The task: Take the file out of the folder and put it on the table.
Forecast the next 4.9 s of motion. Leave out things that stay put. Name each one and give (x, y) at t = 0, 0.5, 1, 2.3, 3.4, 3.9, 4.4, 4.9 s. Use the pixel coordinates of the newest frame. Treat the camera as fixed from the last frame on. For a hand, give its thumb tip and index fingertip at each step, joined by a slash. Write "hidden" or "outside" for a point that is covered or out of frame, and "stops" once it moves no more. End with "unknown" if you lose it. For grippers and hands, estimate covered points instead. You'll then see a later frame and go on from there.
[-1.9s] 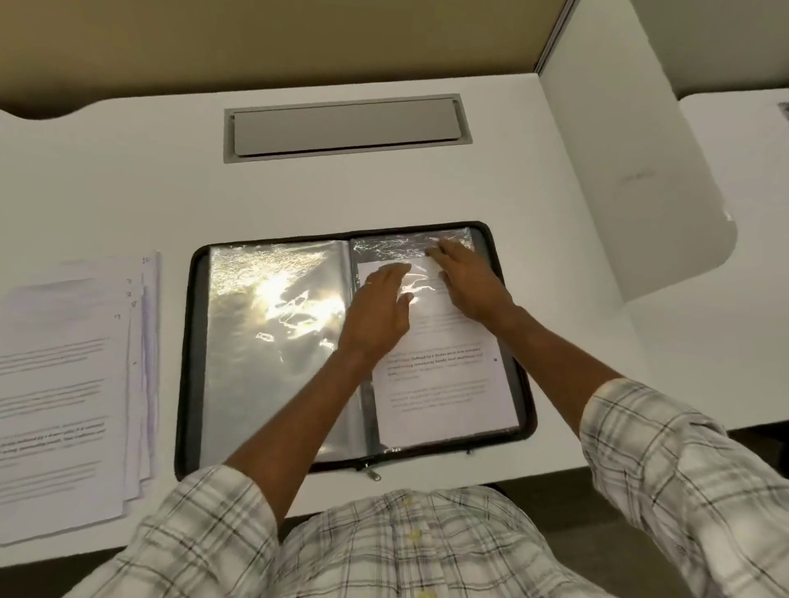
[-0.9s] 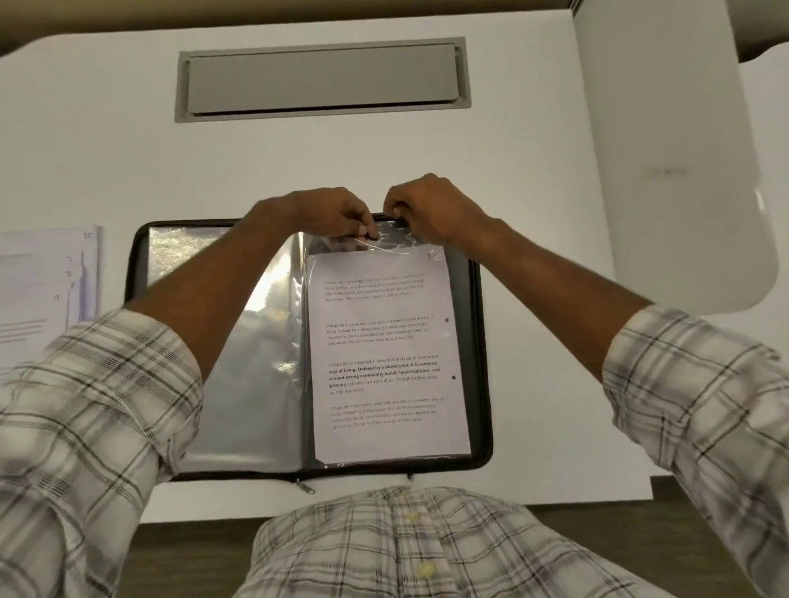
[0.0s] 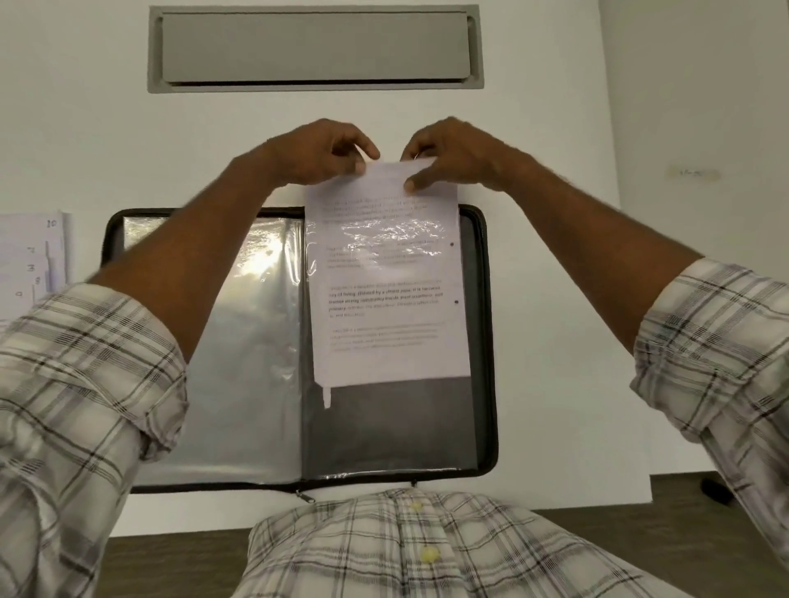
printed sheet numbered 1: (386, 271) (387, 188) (369, 54) outside outside stops
black zip folder with plastic sleeves: (302, 348) (302, 348) (302, 348) (302, 348) (269, 380) (275, 377) (276, 385) (284, 417)
left hand: (362, 169)/(371, 160) (327, 145)/(323, 131) (299, 139)/(298, 124) outside (141, 441)/(118, 392) (171, 437)/(129, 367) (181, 414)/(170, 408) (391, 477)/(394, 416)
right hand: (408, 190)/(408, 172) (437, 160)/(449, 144) (448, 85)/(457, 73) (31, 397)/(39, 355) (172, 418)/(216, 361) (407, 445)/(434, 415) (424, 437)/(443, 396) (503, 427)/(505, 397)

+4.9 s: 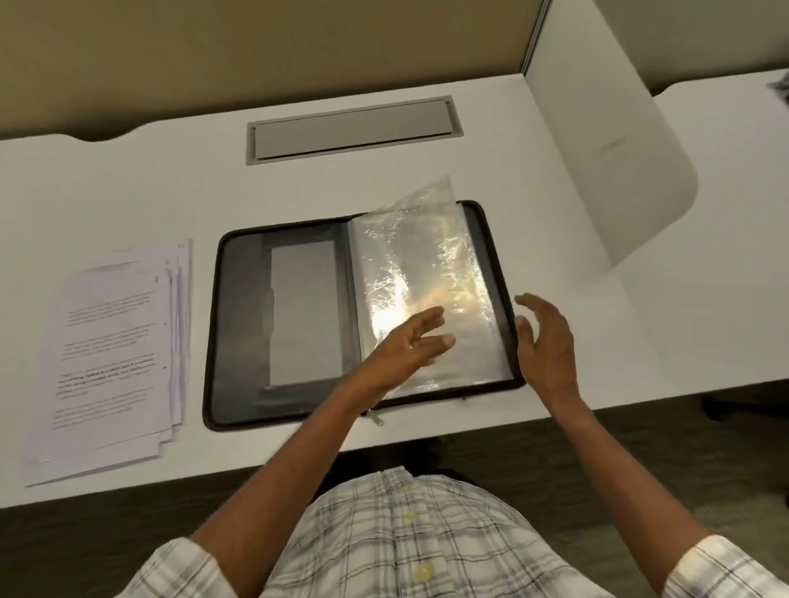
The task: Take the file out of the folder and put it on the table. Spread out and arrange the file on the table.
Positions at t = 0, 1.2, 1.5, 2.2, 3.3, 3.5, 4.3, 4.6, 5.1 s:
printed sheet numbered 1: (107, 356) (107, 356) (107, 356) (107, 356) (107, 356) (128, 360) (164, 336) (175, 337) (202, 324)
black zip folder with plastic sleeves: (362, 313) (423, 291) (465, 284) (473, 281) (449, 287) stops
stack of printed papers: (113, 361) (113, 361) (113, 361) (113, 361) (113, 361) (150, 358) (197, 340) (216, 343) (234, 341)
left hand: (446, 341)/(440, 313) (454, 336)/(447, 298) (495, 329)/(483, 293) (464, 315)/(450, 285) (105, 373)/(92, 347) (77, 370)/(39, 357) (93, 336)/(91, 324) (118, 339)/(110, 324) (128, 333)/(119, 325)
right hand: (523, 317)/(520, 298) (481, 349)/(490, 306) (523, 338)/(528, 295) (499, 324)/(503, 286) (145, 362)/(163, 314) (150, 357)/(168, 314) (175, 322)/(199, 304) (204, 319)/(218, 301) (225, 302)/(251, 299)

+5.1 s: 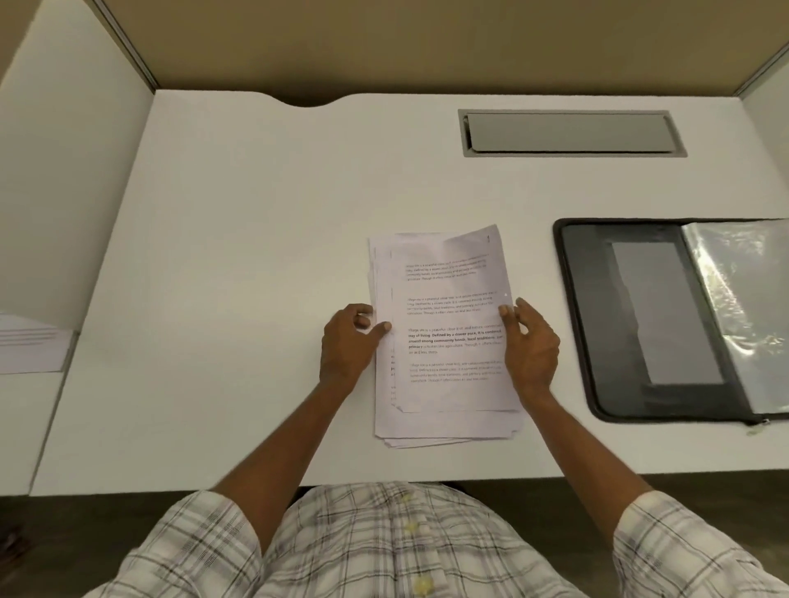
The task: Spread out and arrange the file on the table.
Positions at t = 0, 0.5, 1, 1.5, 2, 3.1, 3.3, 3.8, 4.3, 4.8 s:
printed sheet numbered 1: (451, 323) (418, 262) (284, 203) (216, 178) (203, 172) (193, 168) stops
stack of printed papers: (444, 339) (447, 364) (447, 364) (447, 364) (447, 364) (431, 346) (423, 350) (415, 353) (400, 348) (399, 350)
left hand: (388, 325)/(372, 314) (369, 270)/(360, 261) (231, 196)/(226, 186) (166, 168)/(145, 150) (198, 177)/(176, 156) (383, 331)/(366, 310) (384, 328)/(368, 313) (371, 326)/(361, 306) (346, 327)/(339, 305) (354, 322)/(338, 301)
right hand: (508, 309)/(514, 306) (472, 233)/(463, 244) (333, 193)/(337, 185) (251, 161)/(260, 147) (240, 176)/(240, 168) (458, 332)/(483, 307) (462, 324)/(474, 307) (477, 328)/(490, 318) (476, 312)/(497, 290) (466, 308)/(478, 311)

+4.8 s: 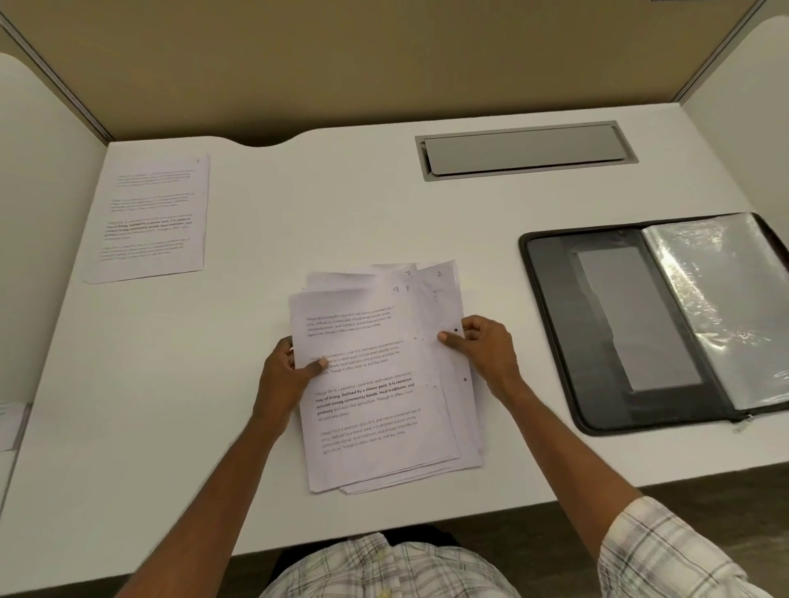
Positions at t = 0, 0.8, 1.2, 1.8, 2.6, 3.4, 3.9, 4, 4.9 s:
stack of printed papers: (378, 382) (353, 387) (350, 384) (357, 383) stops
printed sheet numbered 2: (450, 351) (483, 308) (462, 335) (510, 242) (299, 202) (279, 207) (274, 202) stops
left hand: (326, 361)/(308, 340) (292, 374)/(269, 324) (352, 373)/(350, 324) (357, 385)/(334, 348) (235, 219)/(228, 212) (260, 222)/(249, 207) (250, 220)/(238, 203) (237, 215)/(229, 198) (343, 375)/(322, 340)
right hand: (440, 335)/(452, 336) (524, 298)/(520, 292) (490, 322)/(492, 314) (551, 245)/(554, 234) (338, 193)/(347, 183) (309, 212)/(310, 202) (318, 211)/(323, 194) (352, 226)/(354, 209) (417, 340)/(431, 331)

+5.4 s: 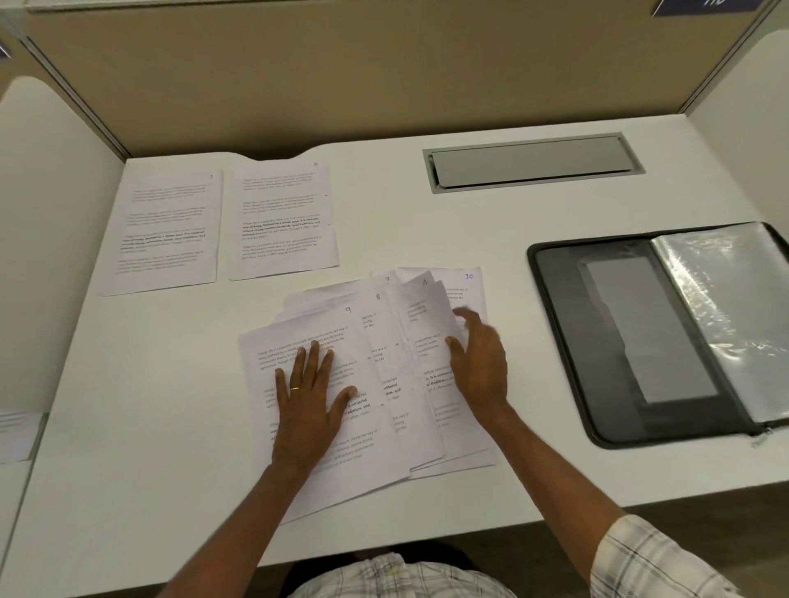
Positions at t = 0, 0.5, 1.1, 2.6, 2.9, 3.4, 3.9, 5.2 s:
stack of printed papers: (364, 388) (362, 386) (357, 385) (341, 399) stops
printed sheet numbered 3: hidden hidden hidden (393, 367) (388, 375) (438, 332) (438, 258) (385, 202)
left hand: (348, 389)/(326, 352) (348, 388)/(326, 354) (387, 409)/(373, 365) (366, 406)/(351, 363) (369, 406)/(357, 363) (364, 399)/(353, 365) (380, 270)/(380, 266) (351, 207)/(354, 203)
right hand: (452, 338)/(456, 316) (405, 352)/(411, 343) (423, 346)/(435, 328) (392, 350)/(407, 338) (393, 366)/(399, 359) (457, 292)/(451, 295) (468, 216)/(459, 220) (440, 184)/(442, 179)

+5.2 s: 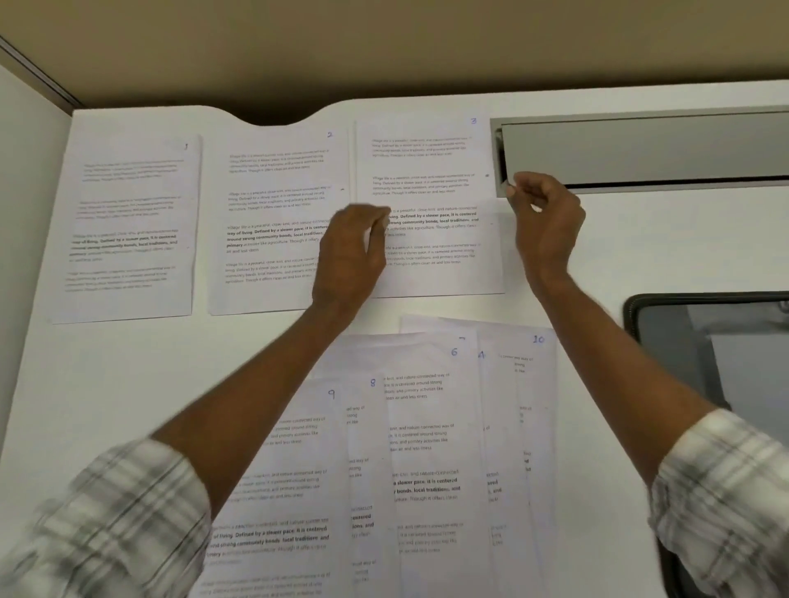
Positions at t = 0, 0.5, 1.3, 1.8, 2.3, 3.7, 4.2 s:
printed sheet numbered 4: (493, 462) (493, 462) (493, 472) (489, 475) (491, 473) (625, 379) (638, 261)
left hand: (377, 224)/(382, 215) (433, 492)/(420, 436) (435, 498)/(416, 436) (431, 500)/(411, 437) (428, 501)/(409, 439) (544, 428)/(522, 395) (556, 278)/(536, 267)
right hand: (514, 194)/(517, 184) (481, 466)/(488, 438) (481, 469)/(510, 449) (481, 444)/(514, 422) (484, 434)/(508, 425) (717, 351)/(693, 338) (713, 251)/(706, 231)

